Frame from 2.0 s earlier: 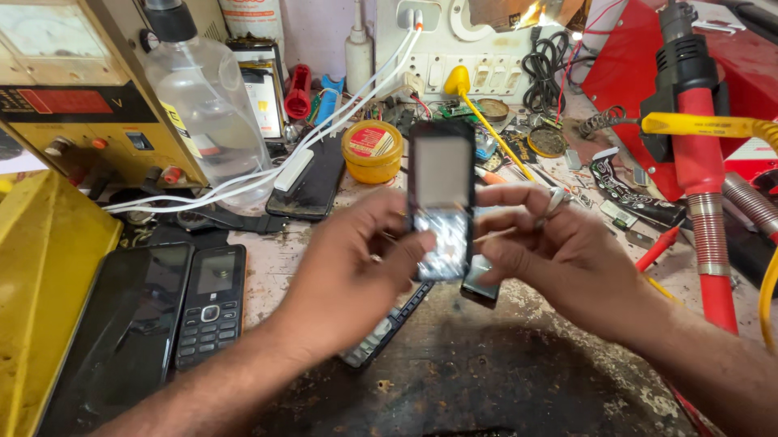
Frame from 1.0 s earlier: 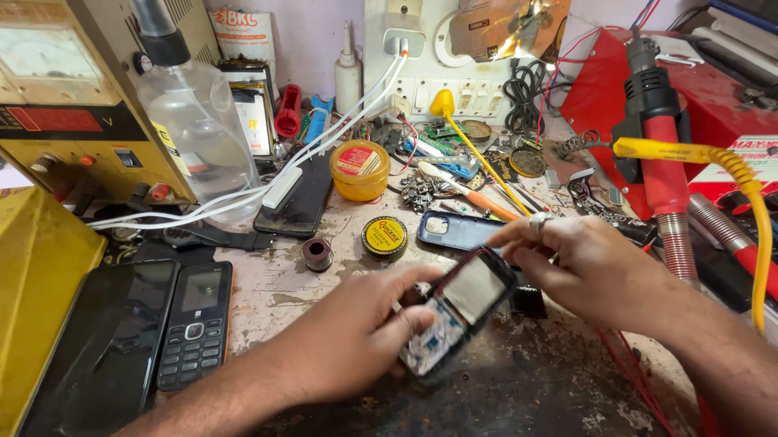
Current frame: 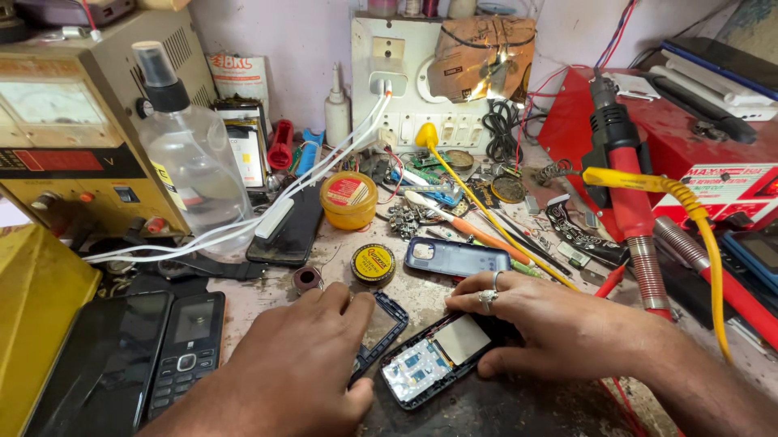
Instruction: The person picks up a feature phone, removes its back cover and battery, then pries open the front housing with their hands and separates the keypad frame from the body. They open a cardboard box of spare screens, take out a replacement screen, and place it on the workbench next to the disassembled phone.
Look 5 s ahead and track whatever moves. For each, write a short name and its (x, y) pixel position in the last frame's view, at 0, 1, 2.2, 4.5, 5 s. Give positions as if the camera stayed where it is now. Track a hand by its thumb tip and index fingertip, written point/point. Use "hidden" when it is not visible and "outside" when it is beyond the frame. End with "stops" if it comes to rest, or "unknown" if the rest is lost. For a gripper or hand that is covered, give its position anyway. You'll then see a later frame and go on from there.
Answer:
black phone body with exposed circuit board: (438, 359) (434, 359) (434, 355) (446, 344) (446, 344)
black front housing with keypad: (379, 328) (399, 315) (404, 309) (402, 315) (402, 315)
left hand: (360, 384)/(360, 306) (393, 333)/(388, 276) (391, 344)/(384, 332) (460, 355)/(449, 248) (461, 339)/(449, 234)
right hand: (481, 374)/(448, 304) (475, 391)/(445, 316) (459, 350)/(441, 310) unknown

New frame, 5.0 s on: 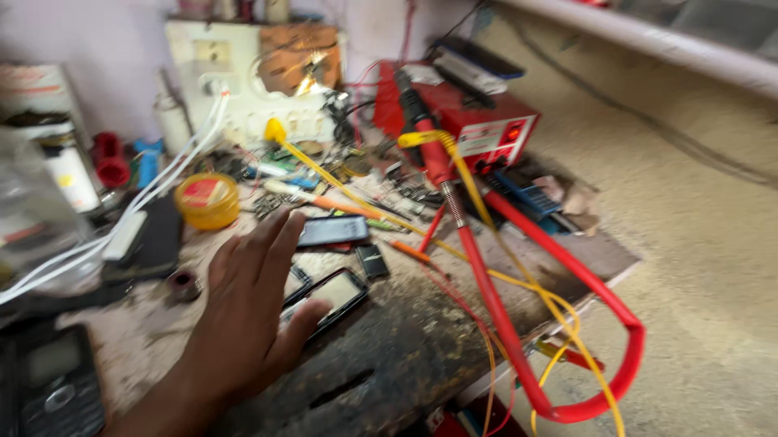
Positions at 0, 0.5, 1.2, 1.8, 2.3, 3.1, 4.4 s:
yellow-green cardboard box: hidden hidden (287, 197) (288, 201) (285, 210) (258, 227) (269, 255)
left hand: (323, 300)/(293, 215) (114, 181)/(206, 163) (193, 246)/(154, 168) (200, 259)/(178, 178) (148, 206)/(186, 188) (44, 197)/(116, 196) (121, 211)/(164, 220)

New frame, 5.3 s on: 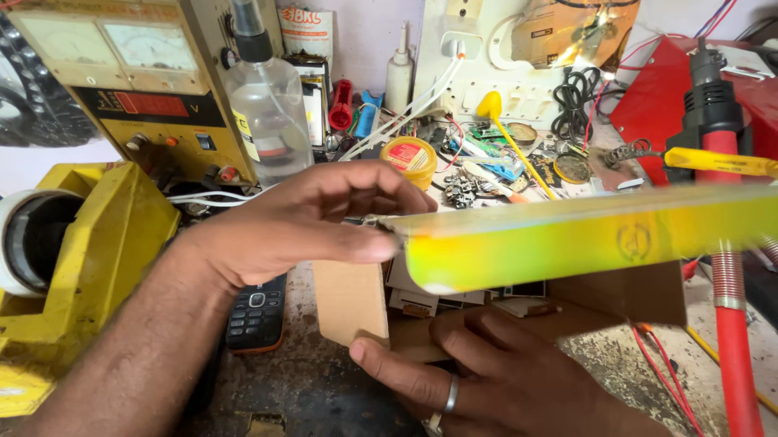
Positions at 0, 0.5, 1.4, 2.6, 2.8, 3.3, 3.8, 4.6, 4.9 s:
yellow-green cardboard box: (498, 279) (504, 266) (506, 260) (505, 268) (505, 268) (511, 267) (509, 266) (515, 269) (520, 272)
large white-backed spare screen: (425, 264) (425, 264) (425, 264) (430, 260) (431, 263) (447, 269) (508, 261) hidden hidden
left hand: (387, 240)/(417, 211) (433, 216)/(440, 210) (426, 202)/(434, 198) (425, 214)/(439, 206) (423, 213)/(442, 203) (426, 212)/(438, 205) (424, 213)/(435, 205) (431, 221)/(439, 214) (441, 224)/(445, 217)
right hand: (444, 426)/(407, 381) (515, 276)/(500, 242) (484, 259)/(503, 250) (433, 290)/(446, 238) (441, 291)/(441, 242) (462, 295)/(469, 276) (523, 264)/(522, 246) (490, 271)/(504, 266) (439, 283)/(439, 254)

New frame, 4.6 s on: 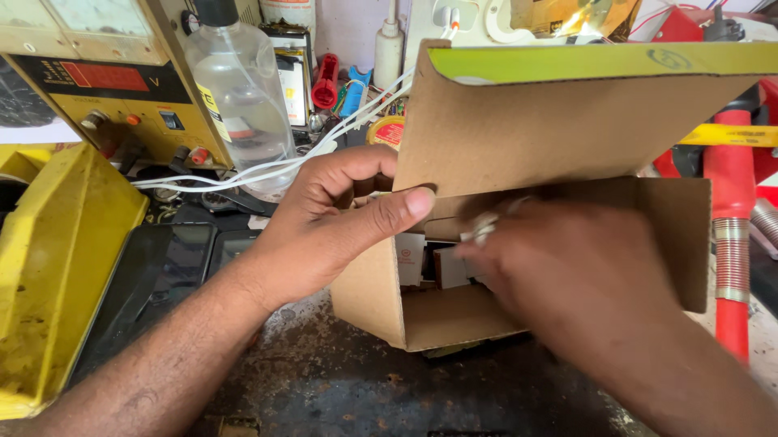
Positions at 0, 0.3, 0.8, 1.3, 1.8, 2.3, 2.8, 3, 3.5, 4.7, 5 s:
white spare screen with red stamp: (410, 259) (415, 262) (485, 253) (485, 249) hidden hidden hidden hidden hidden hidden hidden
white spare screen with orange ribbon: hidden hidden hidden hidden hidden hidden (433, 244) (444, 249) (419, 269) stops
white spare screen with red stamp: hidden hidden hidden hidden hidden hidden hidden hidden (485, 251) (435, 248) (437, 248)
left hand: (421, 207)/(430, 198) (432, 209)/(436, 202) (429, 208)/(433, 202) (429, 211)/(430, 205) (429, 213)/(436, 206) (437, 216)/(443, 207) (426, 197)/(434, 196) (419, 189)/(424, 196) (420, 188)/(423, 197) (420, 190)/(429, 189) (425, 193)/(434, 191)
right hand: (484, 259)/(498, 253) (430, 271)/(430, 241) (494, 271)/(507, 260) (514, 253)/(475, 234) (465, 268)/(443, 243) (466, 276)/(437, 255) (446, 248)/(420, 216) (452, 235)/(437, 211) (484, 227)/(471, 206) (464, 249)/(446, 211) (464, 248)/(438, 223)

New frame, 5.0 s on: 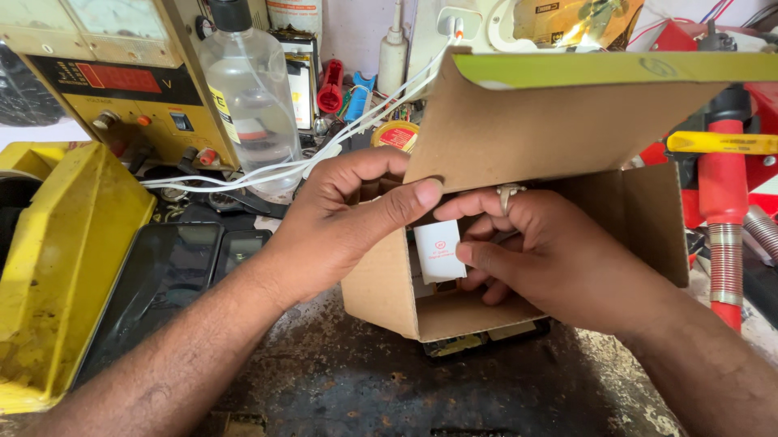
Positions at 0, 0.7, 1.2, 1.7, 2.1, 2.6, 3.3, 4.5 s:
yellow-green cardboard box: (514, 250) (519, 257) (518, 254) (513, 242) (519, 248) (522, 254) (510, 250) (500, 236)
black-faced spare screen: hidden hidden (491, 242) (453, 251) (430, 255) stops
left hand: (428, 196)/(437, 194) (436, 204)/(443, 199) (434, 200)/(441, 197) (426, 189)/(430, 197) (434, 199)/(441, 197) (441, 205)/(445, 202) (428, 191)/(429, 193) (417, 176)/(424, 178)
right hand: (465, 251)/(440, 227) (509, 293)/(498, 267) (502, 230)/(508, 227) (482, 227)/(458, 208) (503, 240)/(491, 231) (513, 315)/(503, 266) (522, 336)/(483, 269) (512, 216)/(493, 203)

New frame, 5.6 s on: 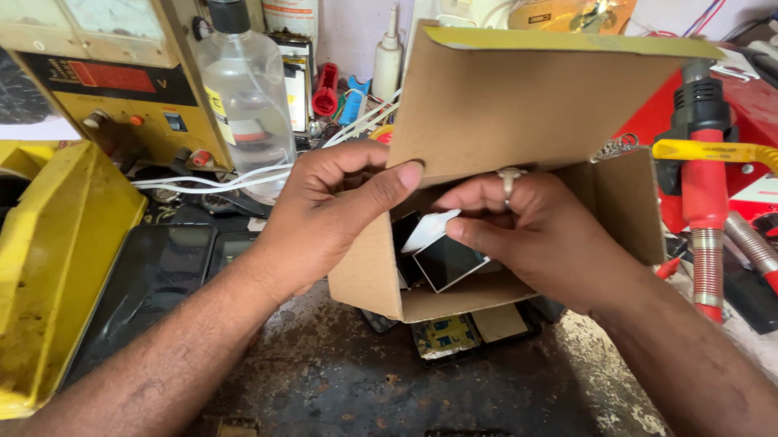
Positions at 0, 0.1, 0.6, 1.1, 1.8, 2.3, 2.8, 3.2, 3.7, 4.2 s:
yellow-green cardboard box: (494, 237) (492, 236) (495, 242) (496, 245) (508, 252) (504, 247) (503, 244) (497, 236) (493, 235) (471, 207)
white spare screen with red stamp: (430, 231) (417, 253) stops
spare screen with black face and white back: (450, 261) (445, 259) (425, 265) (460, 272) stops
white spare screen with green tab and orange ribbon: hidden hidden hidden hidden hidden hidden (489, 235) (490, 208) (488, 213) (560, 307)
left hand: (409, 178)/(419, 175) (408, 178)/(419, 174) (413, 183)/(419, 187) (410, 186)/(417, 186) (426, 200)/(429, 198) (424, 200)/(428, 192) (419, 195)/(426, 190) (414, 183)/(420, 184) (407, 180)/(417, 176) (382, 152)/(387, 163)
right hand: (455, 231)/(438, 215) (452, 236)/(431, 211) (457, 271)/(431, 221) (463, 244)/(419, 216) (529, 266)/(534, 242) (514, 242)/(512, 214) (505, 242)/(497, 211) (518, 203)/(496, 178) (521, 209)/(496, 180) (558, 287)/(545, 291)

